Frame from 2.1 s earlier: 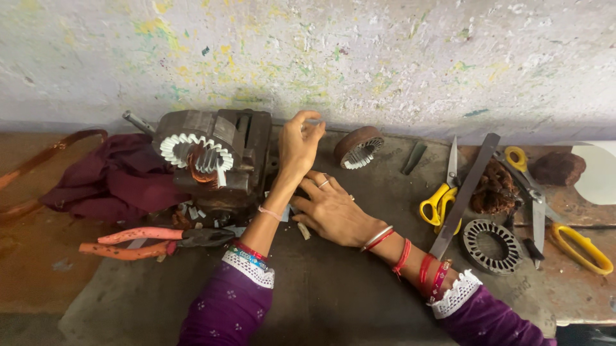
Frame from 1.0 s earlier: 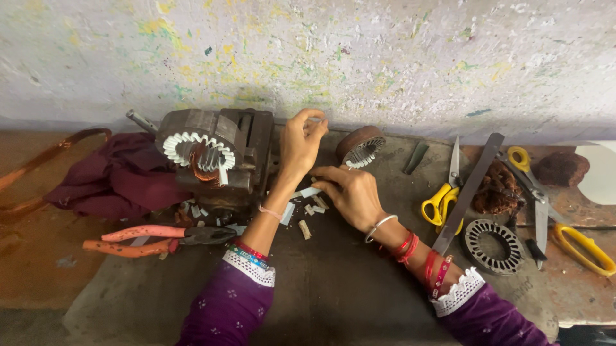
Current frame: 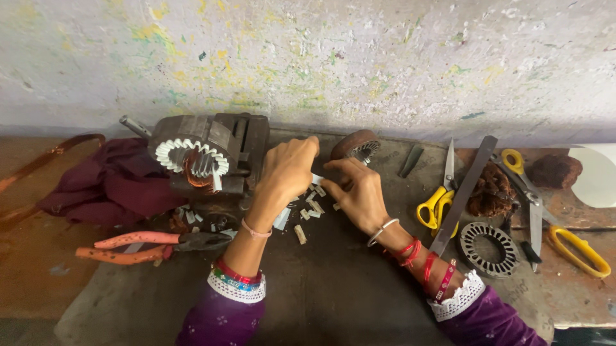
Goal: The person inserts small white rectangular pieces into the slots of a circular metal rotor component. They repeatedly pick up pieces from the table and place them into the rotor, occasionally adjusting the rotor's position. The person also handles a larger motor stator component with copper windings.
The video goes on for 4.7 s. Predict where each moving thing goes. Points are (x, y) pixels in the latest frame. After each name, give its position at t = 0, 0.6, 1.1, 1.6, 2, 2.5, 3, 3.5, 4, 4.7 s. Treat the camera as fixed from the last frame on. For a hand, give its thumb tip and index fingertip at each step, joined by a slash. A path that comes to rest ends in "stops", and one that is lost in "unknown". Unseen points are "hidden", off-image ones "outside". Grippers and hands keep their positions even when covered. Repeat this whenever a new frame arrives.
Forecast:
white rectangular insulation piece: (317, 179) (317, 184) (325, 184) (350, 160) (354, 159) (353, 159) (353, 160) (354, 157) stops
left hand: (309, 165)/(315, 149) (305, 183)/(314, 165) (318, 176)/(318, 177) (343, 167)/(342, 152) (338, 157)/(339, 157) (343, 158)/(342, 158) (351, 151)/(339, 157) (341, 156)/(342, 156) (344, 157)/(346, 159) (343, 154)/(345, 154)
right hand: (323, 183)/(326, 167) (323, 191)/(332, 191) (328, 192)/(334, 170) (353, 165)/(354, 146) (356, 163)/(357, 139) (357, 164)/(354, 148) (356, 164)/(358, 148) (360, 161)/(360, 149) (360, 162)/(360, 155) (360, 162)/(360, 145)

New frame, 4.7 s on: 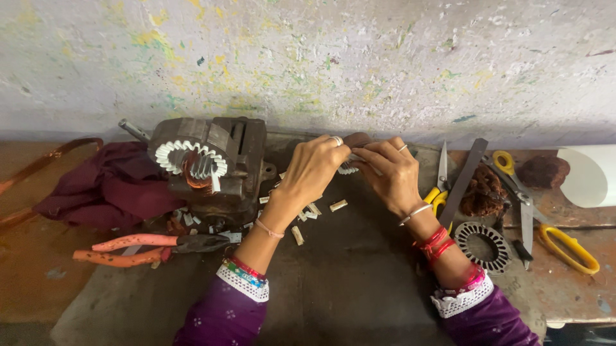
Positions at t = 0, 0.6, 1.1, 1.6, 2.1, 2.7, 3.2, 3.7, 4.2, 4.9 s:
white rectangular insulation piece: (354, 157) (363, 160) (369, 162) (369, 161) (364, 163) (351, 171) stops
left hand: (339, 156)/(341, 156) (344, 158)/(344, 157) (348, 150)/(339, 122) (345, 166)/(339, 146) (347, 153)/(340, 136) (353, 153)/(349, 146) (349, 154)/(345, 147) stops
right hand: (356, 163)/(356, 147) (359, 161)/(360, 154) (379, 166)/(377, 160) (376, 164)/(379, 162) (372, 169)/(372, 165) (361, 176)/(360, 173) (357, 173)/(359, 167) (354, 172)/(358, 168) (347, 176)/(354, 166) (348, 180)/(358, 176)

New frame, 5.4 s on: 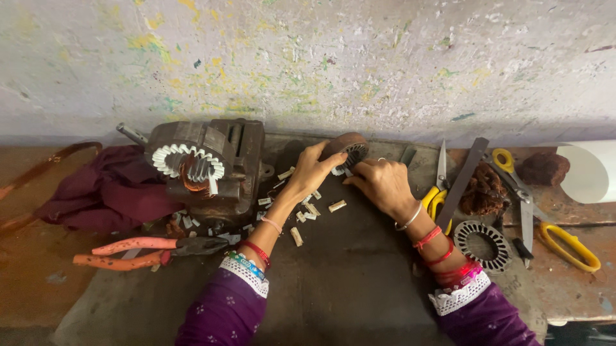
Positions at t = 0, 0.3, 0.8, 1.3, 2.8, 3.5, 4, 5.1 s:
left hand: (344, 156)/(342, 151) (345, 155)/(342, 151) (344, 156)/(342, 151) (343, 156)/(342, 150) (346, 153)/(335, 140) (303, 109)/(301, 98) (308, 112)/(306, 104) (308, 187)/(308, 161)
right hand: (346, 181)/(360, 177) (344, 179)/(359, 177) (342, 179)/(357, 174) (350, 175)/(355, 170) (351, 172)/(357, 166) (295, 220)/(281, 212) (280, 223)/(279, 211) (325, 171)/(322, 162)

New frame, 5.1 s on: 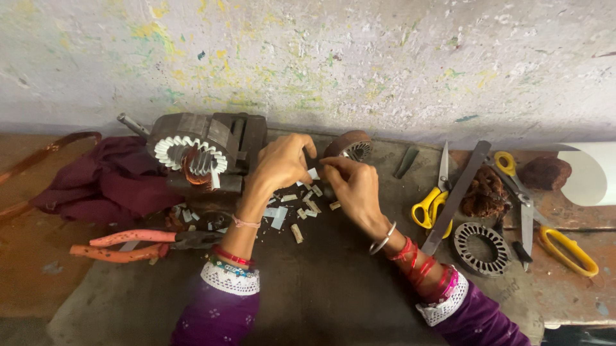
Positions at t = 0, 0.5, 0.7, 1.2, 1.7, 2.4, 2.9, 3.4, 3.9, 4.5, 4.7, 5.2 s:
white rectangular insulation piece: (312, 175) (327, 171) (339, 159) (342, 151) (349, 144) (351, 145) (352, 147) (357, 148) (361, 168) (355, 167) stops
left hand: (310, 184)/(312, 158) (311, 172)/(314, 150) (316, 152)/(313, 143) (338, 159)/(336, 144) (343, 148)/(343, 135) (345, 151)/(345, 136) (346, 147)/(343, 147) (348, 149)/(348, 142) (345, 135)/(332, 117) (348, 140)/(342, 137) (349, 141)/(342, 137) (348, 142)/(346, 141)
right hand: (329, 168)/(325, 159) (336, 160)/(336, 146) (346, 151)/(348, 140) (354, 143)/(352, 138) (361, 155)/(354, 130) (359, 150)/(357, 125) (356, 152)/(355, 139) (357, 155)/(358, 141) (366, 173)/(369, 164) (358, 171)/(363, 166) stops

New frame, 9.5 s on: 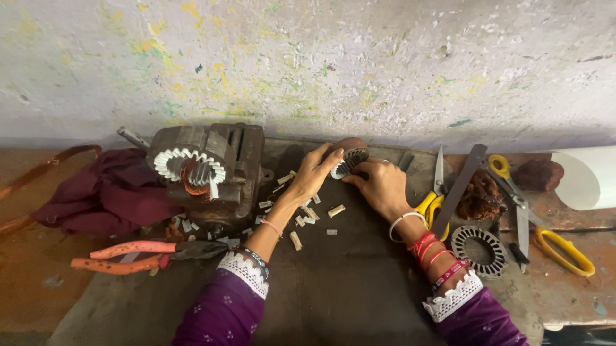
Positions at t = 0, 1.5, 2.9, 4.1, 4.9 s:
left hand: (340, 150)/(341, 151) (340, 153)/(333, 145) (342, 153)/(338, 142) (340, 154)/(342, 147) (313, 125)/(311, 111)
right hand: (344, 179)/(355, 173) (351, 178)/(358, 169) (345, 178)/(361, 171) (339, 180)/(362, 175) (304, 206)/(300, 198)

